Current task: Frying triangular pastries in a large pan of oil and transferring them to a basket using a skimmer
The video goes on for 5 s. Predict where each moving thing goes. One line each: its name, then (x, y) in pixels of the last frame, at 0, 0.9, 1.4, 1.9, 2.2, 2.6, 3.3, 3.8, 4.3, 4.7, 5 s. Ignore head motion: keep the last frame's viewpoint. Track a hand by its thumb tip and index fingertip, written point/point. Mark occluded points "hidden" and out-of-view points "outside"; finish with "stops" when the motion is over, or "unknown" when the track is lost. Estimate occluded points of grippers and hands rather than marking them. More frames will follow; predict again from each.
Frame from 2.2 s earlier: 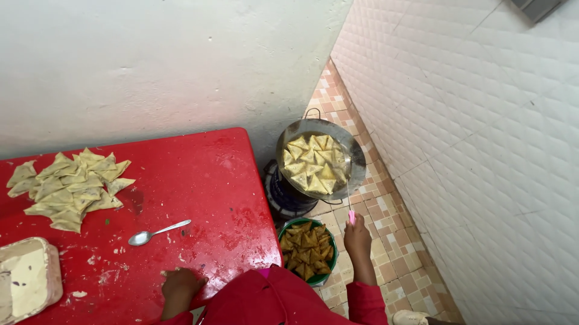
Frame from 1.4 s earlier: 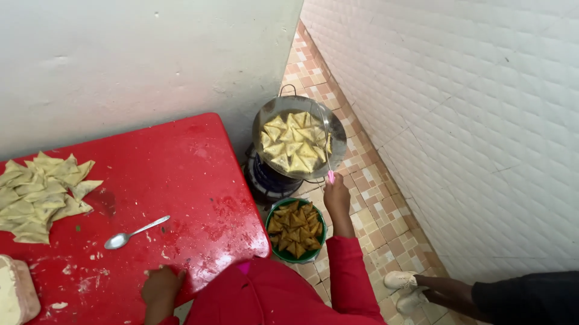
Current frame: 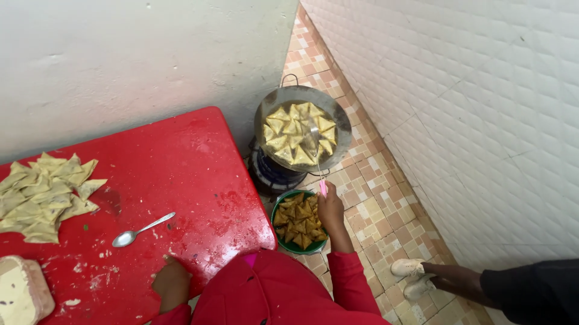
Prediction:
wire skimmer with pink handle: (318, 155) (313, 149) (328, 154) (317, 152) (313, 148) (325, 145) (302, 136) (337, 137) (335, 144) (332, 124) (186, 168)
left hand: (190, 274)/(162, 255) (175, 267)/(161, 256) (179, 271)/(158, 258) (192, 276)/(161, 257) (192, 275)/(162, 254) (190, 276)/(162, 255) (193, 276)/(162, 255) (190, 277)/(162, 256) (176, 265)/(165, 256) (194, 257)/(187, 258) (205, 217)/(219, 208)
right hand: (320, 192)/(325, 182) (320, 192)/(322, 182) (334, 194)/(336, 186) (324, 194)/(326, 185) (321, 188)/(323, 180) (328, 184)/(331, 175) (310, 175)/(312, 166) (334, 176)/(341, 167) (330, 186)/(334, 186) (318, 177)/(318, 181) (226, 223)/(226, 221)

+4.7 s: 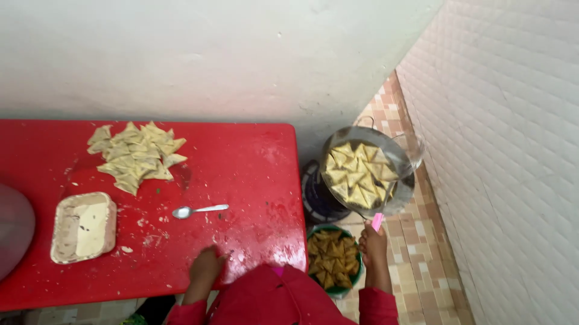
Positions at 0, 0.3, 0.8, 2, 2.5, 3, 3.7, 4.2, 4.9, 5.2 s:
wire skimmer with pink handle: (398, 176) (255, 170) outside hidden hidden hidden hidden hidden hidden hidden
small metal spoon: (198, 210) (198, 210) (198, 210) (230, 226) (370, 197) (392, 156) (376, 147) (371, 144) (377, 166) (384, 158)
left hand: (227, 252)/(220, 251) (259, 219)/(270, 217) (36, 265)/(33, 254) unknown
right hand: (367, 223)/(366, 226) (270, 232)/(270, 230) (223, 236)/(225, 231) (240, 239)/(239, 240) (363, 219)/(359, 213) (402, 161)/(394, 159) (389, 153)/(383, 151) (386, 154)/(379, 152) (387, 164)/(379, 167) (395, 168)/(387, 166)

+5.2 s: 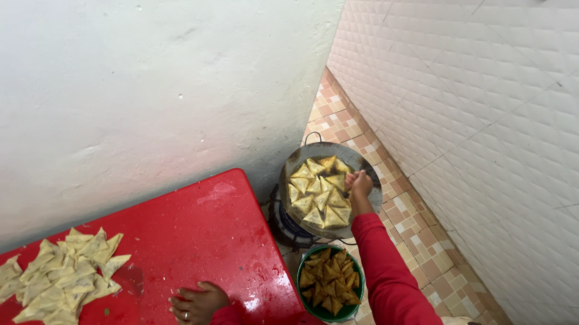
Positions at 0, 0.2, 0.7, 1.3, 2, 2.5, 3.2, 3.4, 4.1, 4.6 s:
small metal spoon: (348, 172) (352, 168) (329, 175) (317, 173) (322, 171) (318, 171) (323, 175) (322, 173) (323, 173) (313, 184)
right hand: (361, 174)/(354, 175) (369, 168)/(362, 169) (336, 169)/(330, 175) (320, 176)/(320, 180) (324, 170)/(322, 176) (324, 167)/(321, 174) (331, 170)/(326, 174) (333, 168)/(327, 172) (330, 168)/(325, 173) (323, 177)/(318, 185)

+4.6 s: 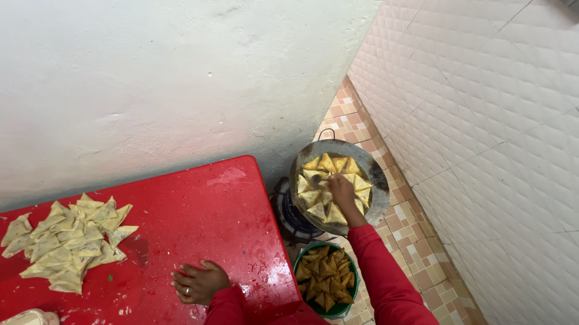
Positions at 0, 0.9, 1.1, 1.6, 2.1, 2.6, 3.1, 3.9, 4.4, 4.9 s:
small metal spoon: (323, 180) (317, 180) (327, 177) (326, 188) (331, 184) (331, 169) (343, 171) (368, 193) (371, 193) (364, 196)
right hand: (334, 174)/(328, 181) (327, 175)/(321, 181) (333, 174)/(333, 186) (335, 184)/(330, 190) (341, 178)/(337, 179) (344, 173)/(340, 171) (356, 174)/(351, 173) (383, 193)/(374, 194) (388, 197)/(383, 193) (380, 194)/(376, 193)

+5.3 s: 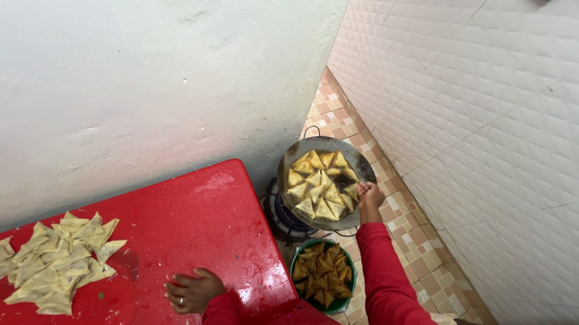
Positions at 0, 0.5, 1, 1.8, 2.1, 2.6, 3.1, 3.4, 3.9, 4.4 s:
small metal spoon: (356, 182) (353, 184) (346, 168) (349, 193) (365, 196) (349, 203) (366, 207) (342, 189) (333, 194) (339, 183)
right hand: (367, 186)/(367, 184) (368, 181)/(359, 182) (358, 169)/(352, 168) (354, 189)/(352, 191) (372, 193)/(369, 191) (353, 201)/(351, 201) (373, 202)/(369, 200) (348, 192)/(344, 192) (336, 194)/(334, 194) (346, 182)/(341, 182)

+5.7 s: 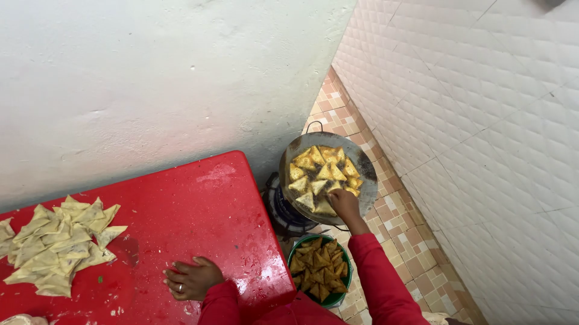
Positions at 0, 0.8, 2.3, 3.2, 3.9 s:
small metal spoon: (326, 192) (316, 182) (321, 194) (331, 178) (340, 199)
right hand: (332, 193)/(330, 200) (325, 183)/(322, 183) (325, 193)/(323, 192) (342, 183)/(333, 178) (358, 199)/(350, 196)

